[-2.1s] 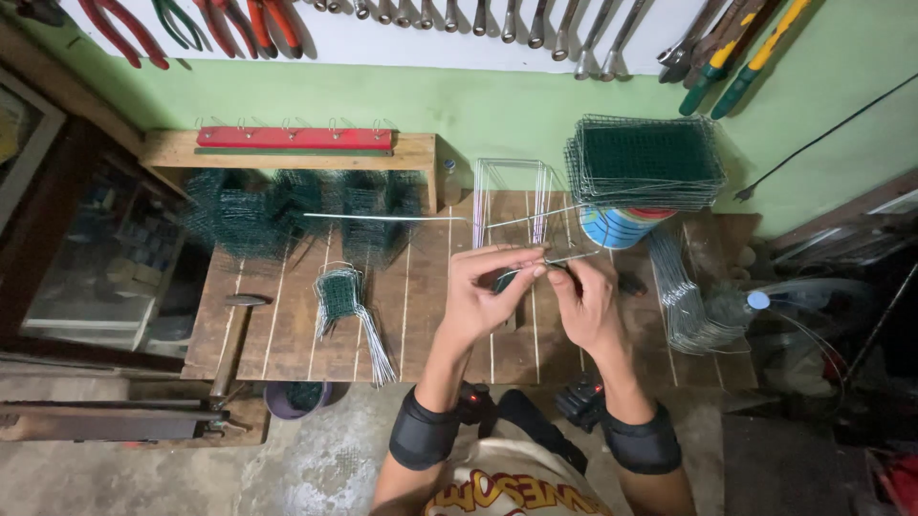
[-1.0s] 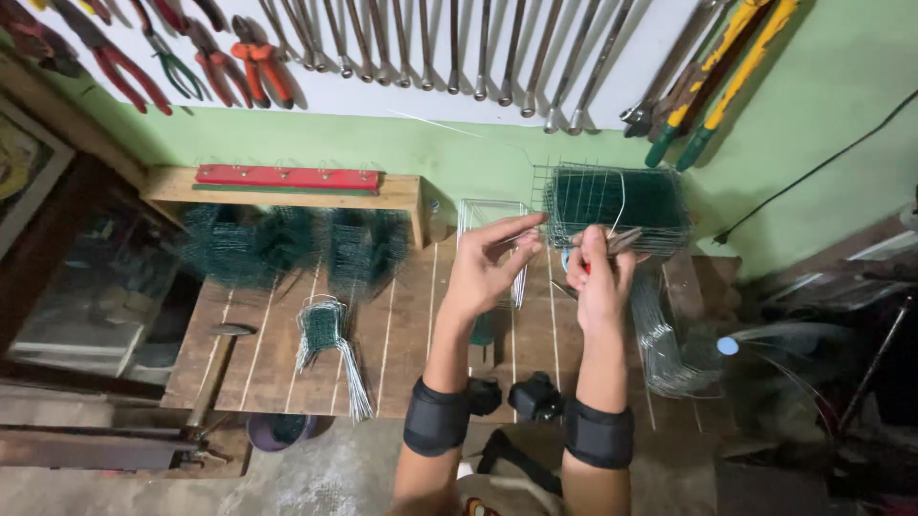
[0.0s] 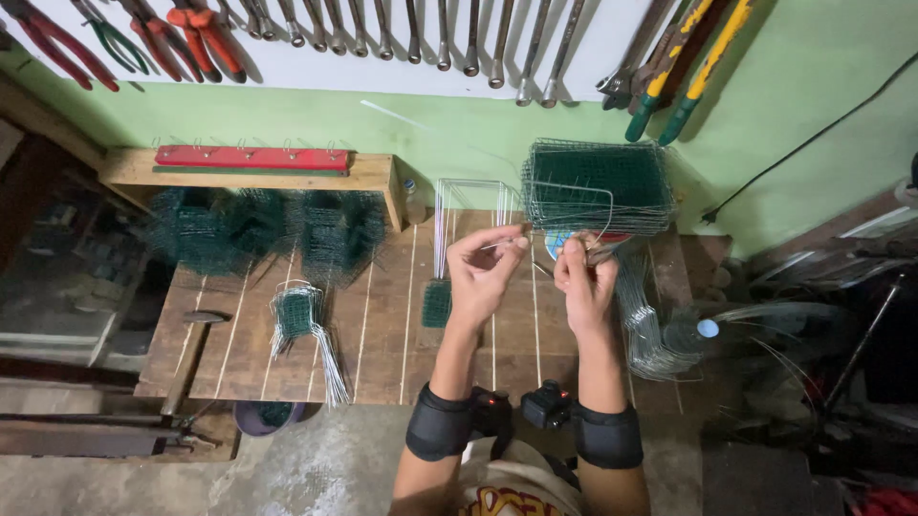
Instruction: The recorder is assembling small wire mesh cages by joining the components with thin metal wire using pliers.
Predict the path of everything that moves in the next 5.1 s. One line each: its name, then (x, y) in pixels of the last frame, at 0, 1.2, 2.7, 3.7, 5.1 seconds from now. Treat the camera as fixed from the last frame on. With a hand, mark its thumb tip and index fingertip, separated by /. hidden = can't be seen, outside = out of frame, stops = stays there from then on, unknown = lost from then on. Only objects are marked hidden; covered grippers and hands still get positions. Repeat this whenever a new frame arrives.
bent wire frame with mesh panel: (568, 215) (561, 214) (559, 217) (549, 215) (535, 223)
red-handled pliers: (597, 254) (591, 265) (588, 266) (589, 259) (577, 262)
left hand: (522, 245)/(520, 232) (520, 247)/(483, 255) (525, 251)/(471, 210) (545, 262)/(536, 222) (534, 267)/(522, 227)
right hand: (572, 242)/(567, 260) (569, 247)/(558, 253) (565, 249)/(556, 265) (565, 245)/(560, 252) (554, 251)/(547, 258)

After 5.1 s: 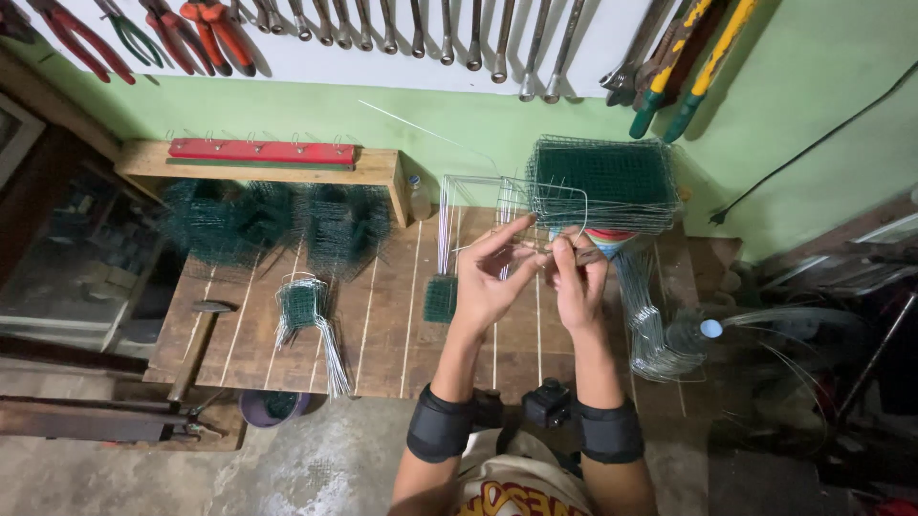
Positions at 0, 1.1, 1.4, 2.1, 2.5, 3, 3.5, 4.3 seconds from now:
bent wire frame with mesh panel: (542, 214) (542, 213) (537, 213) (531, 212) (531, 213) (540, 212) (530, 223) (510, 220)
left hand: (540, 258)/(529, 216) (525, 248)/(528, 218) (525, 245)/(525, 221) (534, 260)/(527, 214) (535, 253)/(525, 219) (543, 259)/(534, 211) (514, 257)/(526, 230) (497, 228)/(477, 230)
right hand: (561, 242)/(553, 249) (560, 239)/(554, 250) (556, 243)/(552, 258) (556, 239)/(548, 251) (555, 242)/(551, 254) (559, 240)/(557, 259) (595, 227)/(576, 222) (572, 232)/(564, 250)

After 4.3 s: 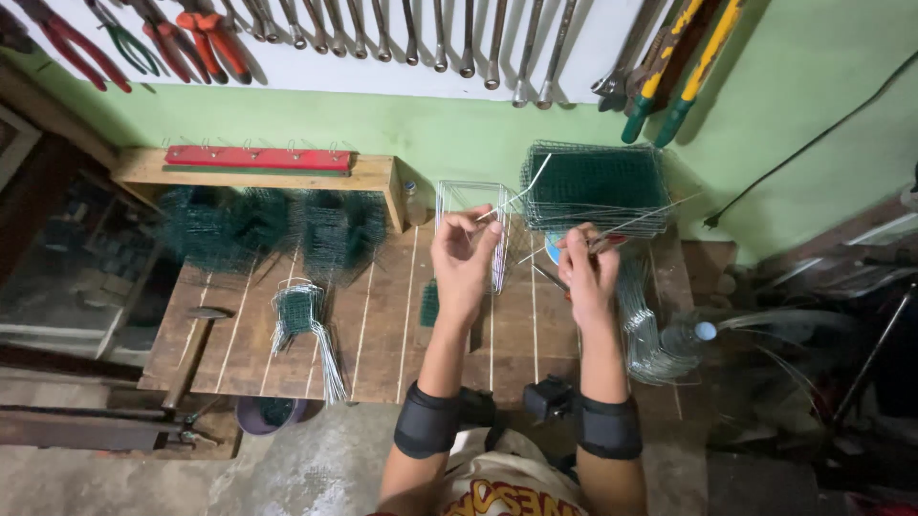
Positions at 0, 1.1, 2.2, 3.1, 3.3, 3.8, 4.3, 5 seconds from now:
bent wire frame with mesh panel: (509, 222) (493, 231) (492, 223) (426, 227) (422, 230) (437, 227) (449, 223) (444, 228)
red-handled pliers: (597, 247) (589, 258) (566, 257) (499, 276) (493, 278) (512, 279) (522, 276) (516, 283)
left hand: (497, 230)/(477, 232) (503, 257)/(479, 210) (484, 273)/(471, 224) (416, 270)/(406, 240) (411, 265)/(406, 242) (421, 266)/(417, 237) (433, 263)/(430, 229) (439, 262)/(433, 238)
right hand: (571, 234)/(563, 251) (544, 248)/(566, 242) (543, 247)/(532, 257) (478, 257)/(466, 264) (471, 260)/(461, 266) (490, 261)/(482, 265) (501, 258)/(490, 265) (496, 263)/(483, 272)

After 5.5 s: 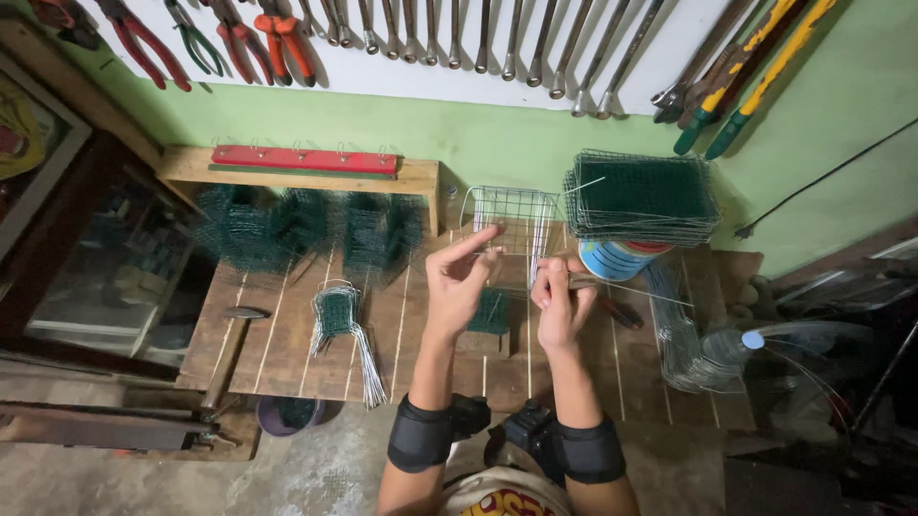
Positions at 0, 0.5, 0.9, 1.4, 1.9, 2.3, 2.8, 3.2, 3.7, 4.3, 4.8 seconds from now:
left hand: (493, 255)/(495, 229) (498, 255)/(499, 223) (523, 263)/(518, 222) (517, 251)/(508, 222) (512, 248)/(509, 220) (518, 256)/(506, 219) (523, 262)/(512, 221) (517, 253)/(503, 221) (521, 259)/(515, 221) (522, 256)/(510, 215) (516, 256)/(504, 219)
right hand: (558, 262)/(542, 269) (562, 261)/(547, 267) (561, 254)/(544, 265) (551, 257)/(537, 264) (550, 258)/(535, 263) (547, 259)/(533, 266) (554, 255)/(541, 272) (545, 261)/(536, 281) (553, 261)/(543, 275) (542, 259)/(541, 254) (549, 256)/(557, 253)

